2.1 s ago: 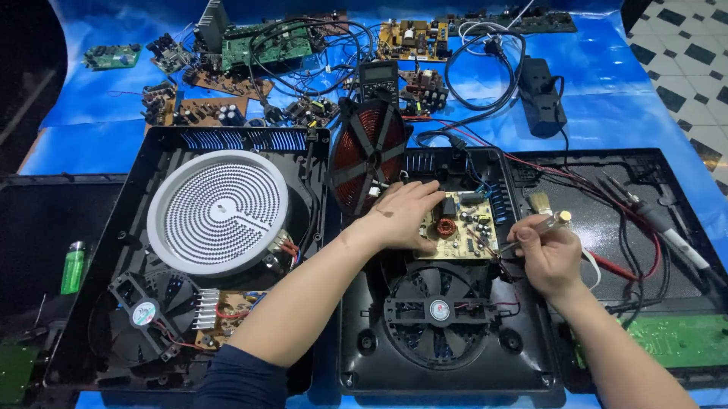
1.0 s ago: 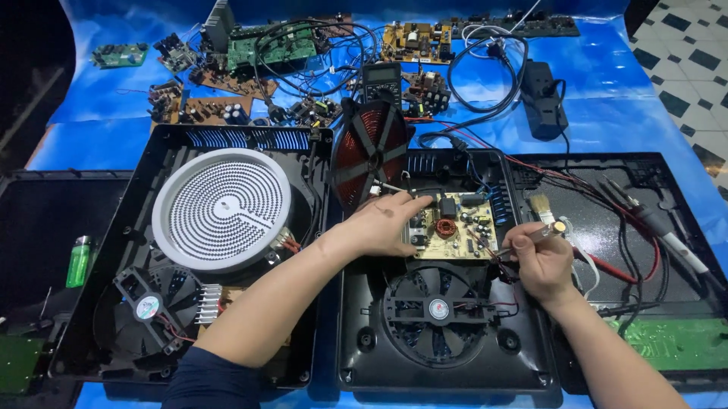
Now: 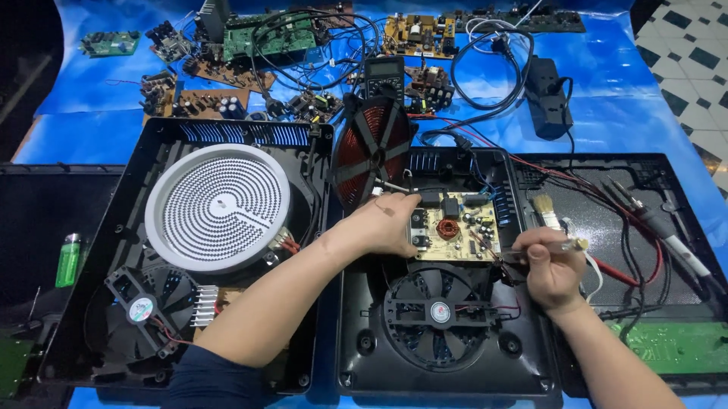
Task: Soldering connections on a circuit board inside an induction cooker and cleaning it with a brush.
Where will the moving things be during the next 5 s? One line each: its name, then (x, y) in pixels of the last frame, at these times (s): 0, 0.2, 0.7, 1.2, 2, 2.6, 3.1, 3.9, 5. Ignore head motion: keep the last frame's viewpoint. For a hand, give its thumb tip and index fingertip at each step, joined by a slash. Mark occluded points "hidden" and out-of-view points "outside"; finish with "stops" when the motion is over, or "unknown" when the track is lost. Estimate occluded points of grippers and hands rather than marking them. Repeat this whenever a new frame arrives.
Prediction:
clear tester screwdriver with brass cap: (548, 248) (554, 251) (553, 252) (552, 252) (552, 249) (551, 250) (550, 250) (549, 251) (547, 318)
right hand: (531, 242)/(518, 243) (547, 247)/(529, 244) (539, 249)/(527, 244) (538, 247)/(525, 246) (537, 245)/(524, 245) (537, 245)/(524, 245) (536, 245)/(523, 246) (533, 245)/(522, 245) (534, 310)/(532, 302)

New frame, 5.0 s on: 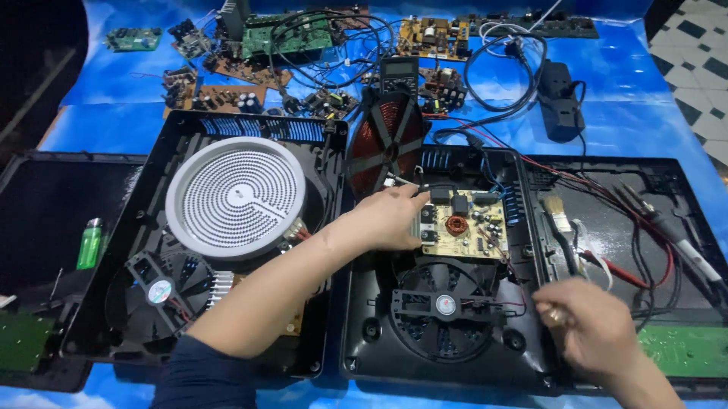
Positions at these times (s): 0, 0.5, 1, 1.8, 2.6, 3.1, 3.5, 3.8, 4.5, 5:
clear tester screwdriver with brass cap: (554, 314) (542, 311) (547, 309) (550, 310) (602, 249) (561, 175) (552, 179) (551, 181) (551, 181) (528, 183)
left hand: (413, 242)/(423, 193) (334, 370)/(359, 323) (344, 376)/(356, 343) (343, 383)/(351, 347) (428, 251)/(436, 214) (433, 245)/(445, 195) (429, 244)/(440, 191) (430, 244)/(437, 190) stops
right hand: (540, 306)/(539, 298) (544, 325)/(552, 306) (548, 321)/(549, 302) (549, 320)/(547, 303) (588, 259)/(576, 254) (567, 163)/(548, 166) (558, 165)/(543, 167) (558, 164)/(541, 168) (559, 165)/(543, 168) (491, 188)/(513, 172)

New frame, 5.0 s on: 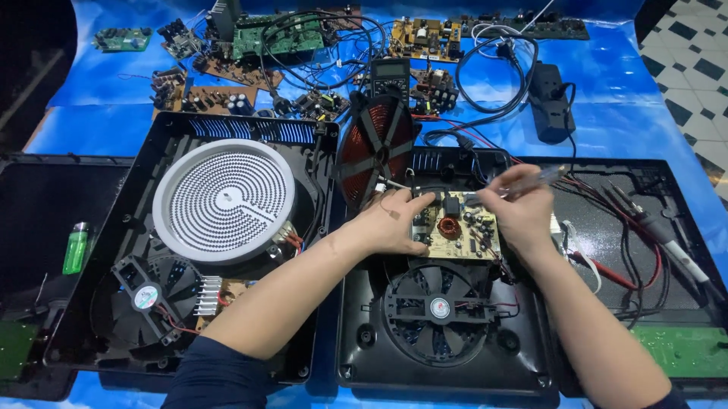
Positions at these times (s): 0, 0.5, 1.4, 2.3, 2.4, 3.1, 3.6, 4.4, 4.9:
clear tester screwdriver with brass cap: (519, 186) (481, 186) (468, 197) (473, 198) (469, 199) (463, 200) (462, 204) (500, 190) (483, 196)
right hand: (482, 191)/(503, 175) (452, 195)/(457, 194) (447, 205)/(452, 206) (448, 201)/(455, 203) (448, 203)/(454, 205) (435, 215)/(439, 214) (434, 209)/(440, 209) (472, 187)/(477, 183) (467, 198)/(466, 190)

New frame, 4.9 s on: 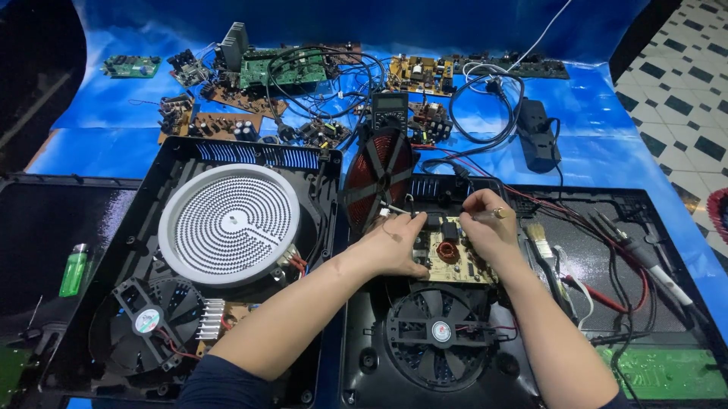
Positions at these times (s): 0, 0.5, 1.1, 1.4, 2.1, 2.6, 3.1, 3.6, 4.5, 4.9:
clear tester screwdriver with brass cap: (480, 216) (496, 194) (485, 205) (483, 208) (490, 205) (505, 212) stops
right hand: (465, 217)/(463, 210) (479, 200)/(484, 199) (468, 210)/(471, 204) (468, 212)/(467, 200) (472, 208)/(477, 207) (477, 216)/(487, 215) (485, 214)/(491, 216) (485, 216)/(487, 216) (493, 215)/(499, 214) (480, 211)/(494, 217)

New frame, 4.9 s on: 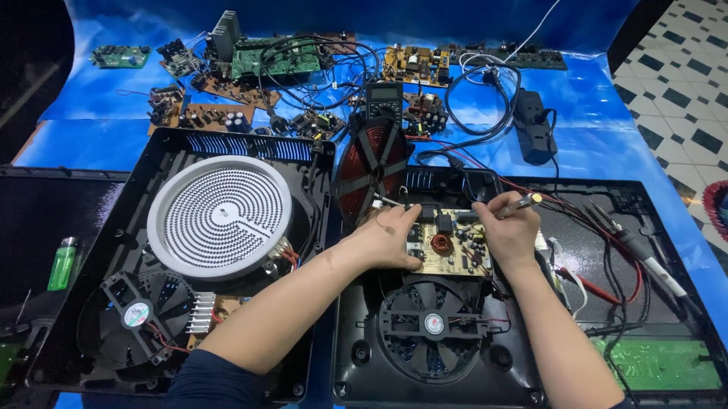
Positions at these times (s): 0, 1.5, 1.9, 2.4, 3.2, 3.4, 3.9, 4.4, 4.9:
clear tester screwdriver with brass cap: (506, 209) (513, 213) (517, 191) (483, 191) (489, 202) (498, 203) (503, 198) (503, 202) (505, 204)
right hand: (477, 204)/(490, 210) (483, 209)/(493, 211) (487, 191)/(495, 192) (461, 210)/(466, 197) (460, 220)/(470, 213) (465, 222)/(474, 217) (474, 216)/(482, 213) (471, 218)/(484, 217) (475, 213)/(484, 214)

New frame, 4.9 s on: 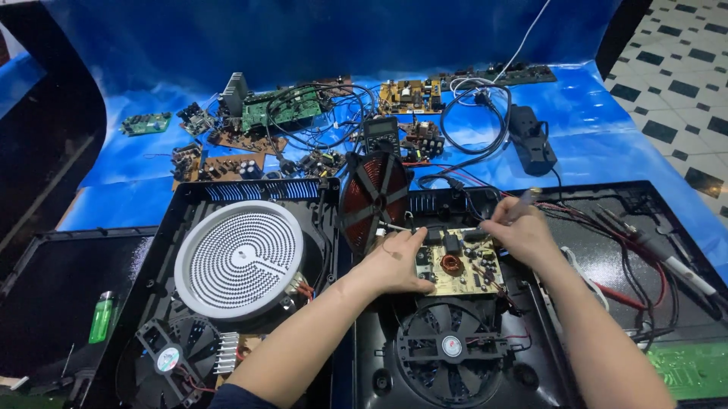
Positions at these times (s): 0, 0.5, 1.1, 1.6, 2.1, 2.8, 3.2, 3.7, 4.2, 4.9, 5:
clear tester screwdriver with brass cap: (511, 215) (503, 237) (500, 238) (498, 236) (504, 231) (494, 231) (492, 228) (488, 226) (503, 219) (489, 222) (490, 222)
right hand: (483, 228)/(492, 227) (481, 244)/(489, 242) (479, 243)/(486, 246) (475, 240)/(487, 246) (482, 235)/(493, 240) (474, 235)/(486, 243) (472, 239)/(486, 242) (470, 238)/(485, 245) (472, 235)/(484, 234) (470, 245)/(474, 233) (475, 245)/(478, 238)

